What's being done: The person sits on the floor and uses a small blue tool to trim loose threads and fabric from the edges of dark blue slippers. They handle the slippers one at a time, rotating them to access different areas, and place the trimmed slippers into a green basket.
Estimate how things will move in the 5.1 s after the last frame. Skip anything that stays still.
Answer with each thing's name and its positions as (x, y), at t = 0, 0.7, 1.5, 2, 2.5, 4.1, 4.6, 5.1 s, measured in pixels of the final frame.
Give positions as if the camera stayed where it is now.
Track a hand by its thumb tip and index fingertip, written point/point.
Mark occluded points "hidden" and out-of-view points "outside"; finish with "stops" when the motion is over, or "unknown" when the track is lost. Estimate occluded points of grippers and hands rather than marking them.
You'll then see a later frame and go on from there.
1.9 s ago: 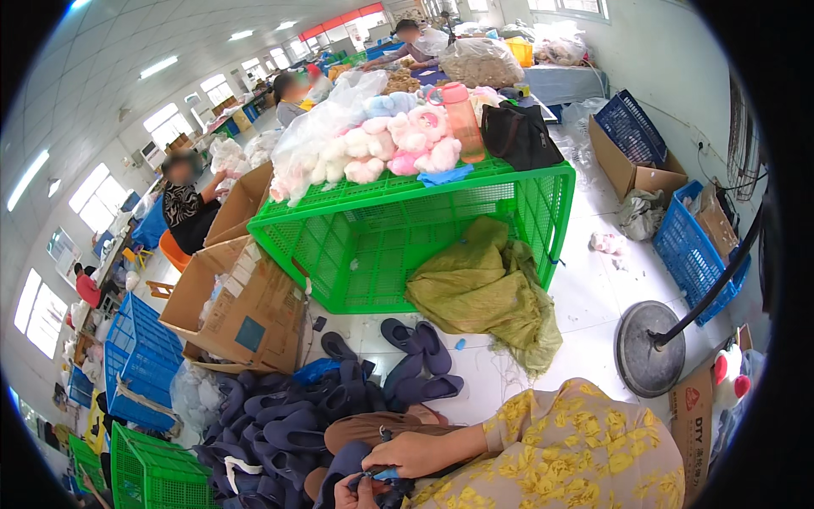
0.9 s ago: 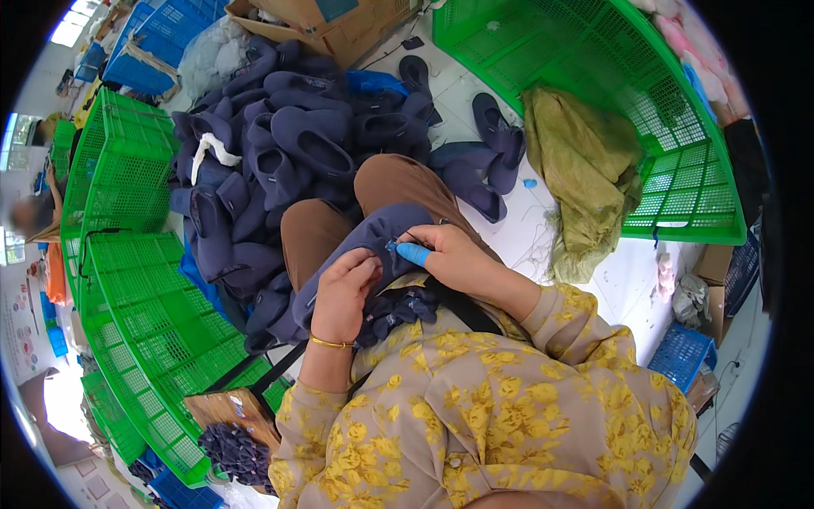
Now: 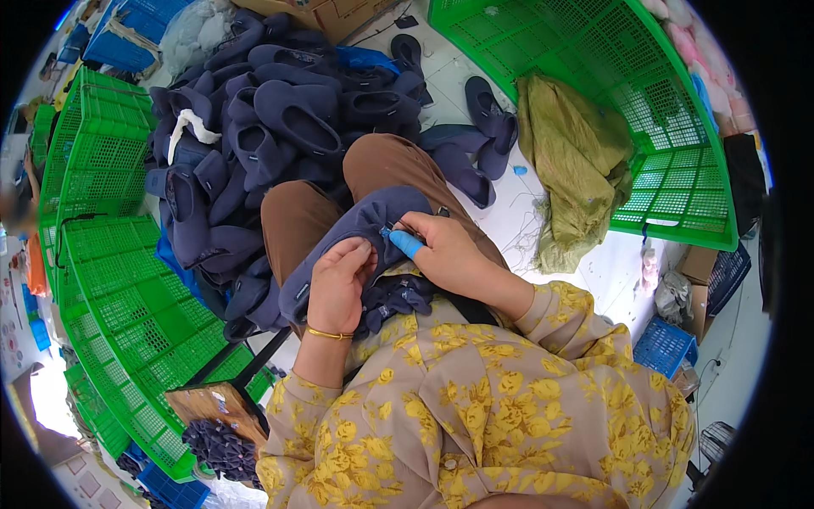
dark blue fabric bow: (384, 234) (385, 243) (372, 254) stops
small metal thread snips: (417, 225) (414, 233) (417, 257) (408, 260) (407, 259) hidden (424, 252) (413, 265)
left hand: (364, 245)/(370, 241) (381, 230)/(375, 248) (367, 249)/(367, 249) (365, 254)/(368, 245) (364, 260)/(370, 244) (375, 259)/(381, 248) stops
right hand: (394, 237)/(403, 239) (400, 247)/(402, 243) (408, 270)/(397, 256) stops

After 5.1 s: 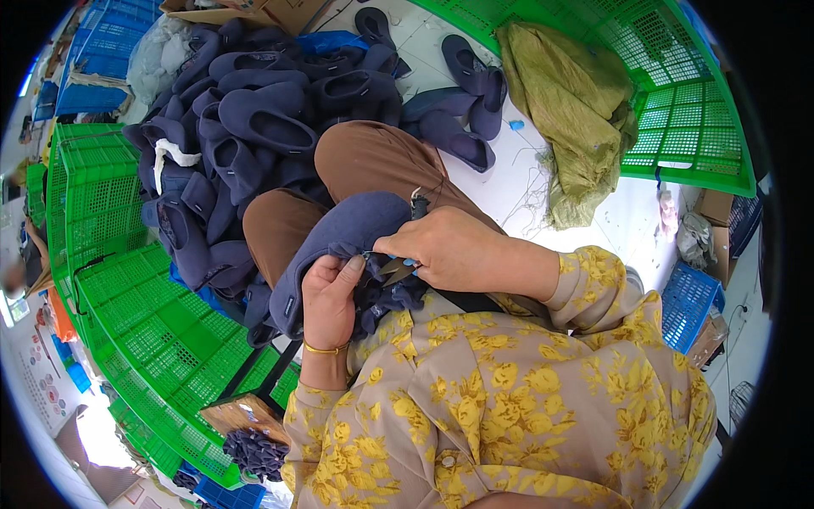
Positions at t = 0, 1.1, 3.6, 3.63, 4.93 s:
dark blue slipper: (333, 242) (327, 251) (325, 221) (324, 220) (315, 230)
small metal thread snips: (401, 258) (375, 263) hidden hidden (341, 253)
left hand: (358, 260)/(363, 245) (372, 260)/(365, 258) (342, 253)/(353, 233) (342, 253)/(353, 233) (342, 244)/(349, 240)
right hand: (411, 262)/(389, 250) (401, 264)/(399, 259) (356, 253)/(333, 232) (355, 258)/(332, 238) (351, 266)/(338, 262)

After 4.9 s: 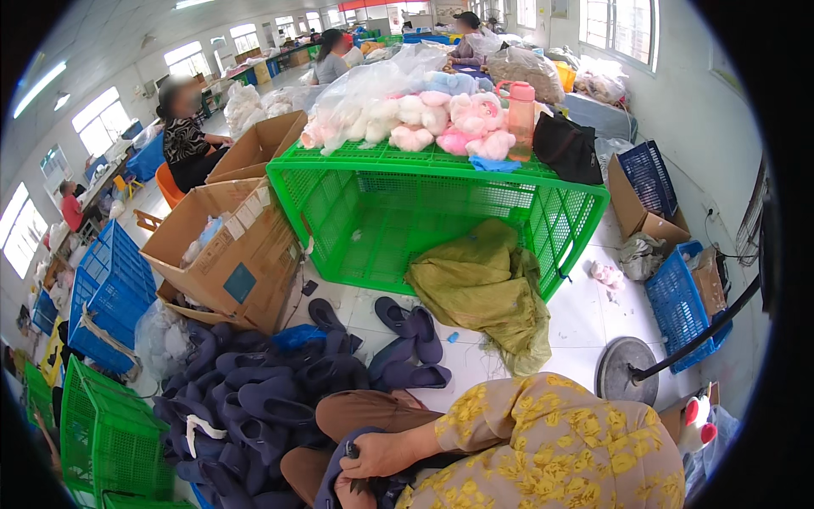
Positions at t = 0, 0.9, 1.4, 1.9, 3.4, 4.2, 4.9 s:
dark blue slipper: (336, 468) (284, 480) (295, 481) (307, 471) (331, 456) stops
small metal thread snips: (355, 468) (323, 449) (388, 226) (443, 216) (379, 484) stops
left hand: (359, 472)/(363, 469) (342, 465)/(334, 462) outside/(330, 508) (336, 502)/(332, 494) (359, 507)/(349, 502) stops
right hand: (365, 474)/(355, 473) (322, 474)/(311, 473) (363, 233)/(362, 234) (417, 217)/(414, 217) (390, 477)/(369, 490) (390, 477)/(362, 493) (389, 478)/(362, 492)

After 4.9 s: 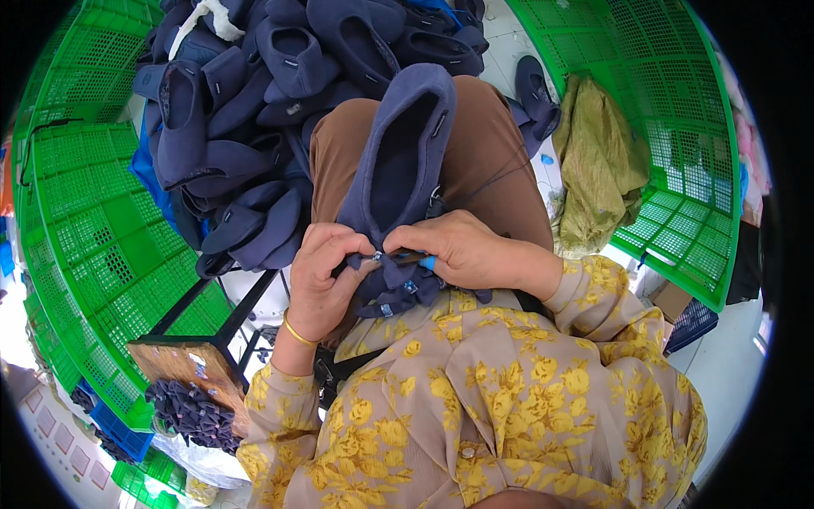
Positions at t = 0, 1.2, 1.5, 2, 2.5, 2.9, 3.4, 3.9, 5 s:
small metal thread snips: (412, 256) (408, 257) (413, 237) (412, 248) (406, 246) (408, 245) (401, 243) (397, 239) (414, 257)
right hand: (436, 254)/(390, 248) (422, 254)/(400, 246) (422, 257)/(404, 227) (440, 263)/(423, 242) (434, 261)/(428, 248) (434, 261)/(412, 236) (426, 256)/(408, 236) (392, 263)/(385, 235) (423, 252)/(395, 247)

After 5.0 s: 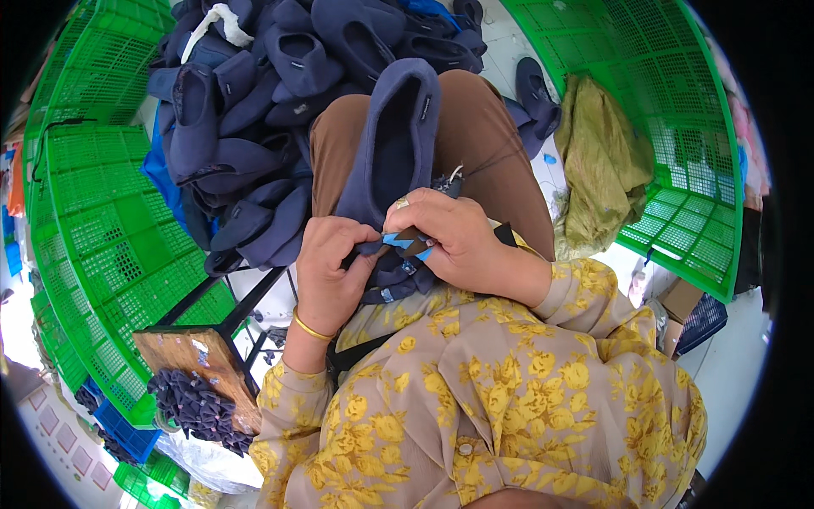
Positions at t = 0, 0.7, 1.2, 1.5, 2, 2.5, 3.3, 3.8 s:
small metal thread snips: (412, 238) (436, 227) (549, 228) (421, 230) (413, 233) (396, 228) (399, 231) (406, 232)
right hand: (421, 234)/(393, 227) (418, 239)/(416, 232) (569, 277)/(546, 273) (429, 241)/(406, 229) (424, 246)/(404, 233) (410, 239)/(395, 228) (422, 232)/(386, 223) (427, 232)/(384, 224)

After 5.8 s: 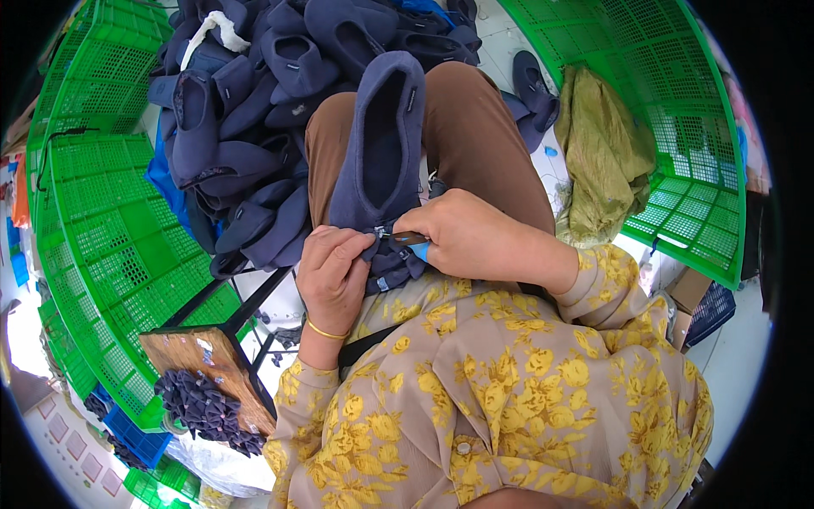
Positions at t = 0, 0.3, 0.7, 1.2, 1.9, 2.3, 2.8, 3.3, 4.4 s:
dark blue slipper: (379, 145) (380, 145) (383, 146) (383, 148) (382, 147) (385, 146) (393, 145) (395, 144) (430, 153)
dark blue fabric bow: (379, 235) (380, 234) (378, 240) (380, 240) (377, 240) (383, 238) (391, 232) (399, 226) (459, 138)
small metal thread snips: (410, 237) (408, 235) (382, 229) (399, 256) (397, 254) (397, 238) (391, 208) (407, 153) (499, 152)
left hand: (360, 254)/(367, 238) (359, 254)/(366, 239) (363, 252)/(371, 241) (361, 257)/(369, 246) (363, 254)/(369, 244) (368, 253)/(373, 244) (373, 252)/(383, 244) (379, 249)/(391, 238) (434, 195)/(427, 188)
right hand: (429, 244)/(415, 239) (426, 243)/(419, 240) (405, 240)/(398, 234) (421, 262)/(412, 241) (414, 255)/(397, 234) (404, 238)/(387, 213) (382, 228)/(380, 219) (367, 156)/(361, 151) (477, 161)/(479, 138)

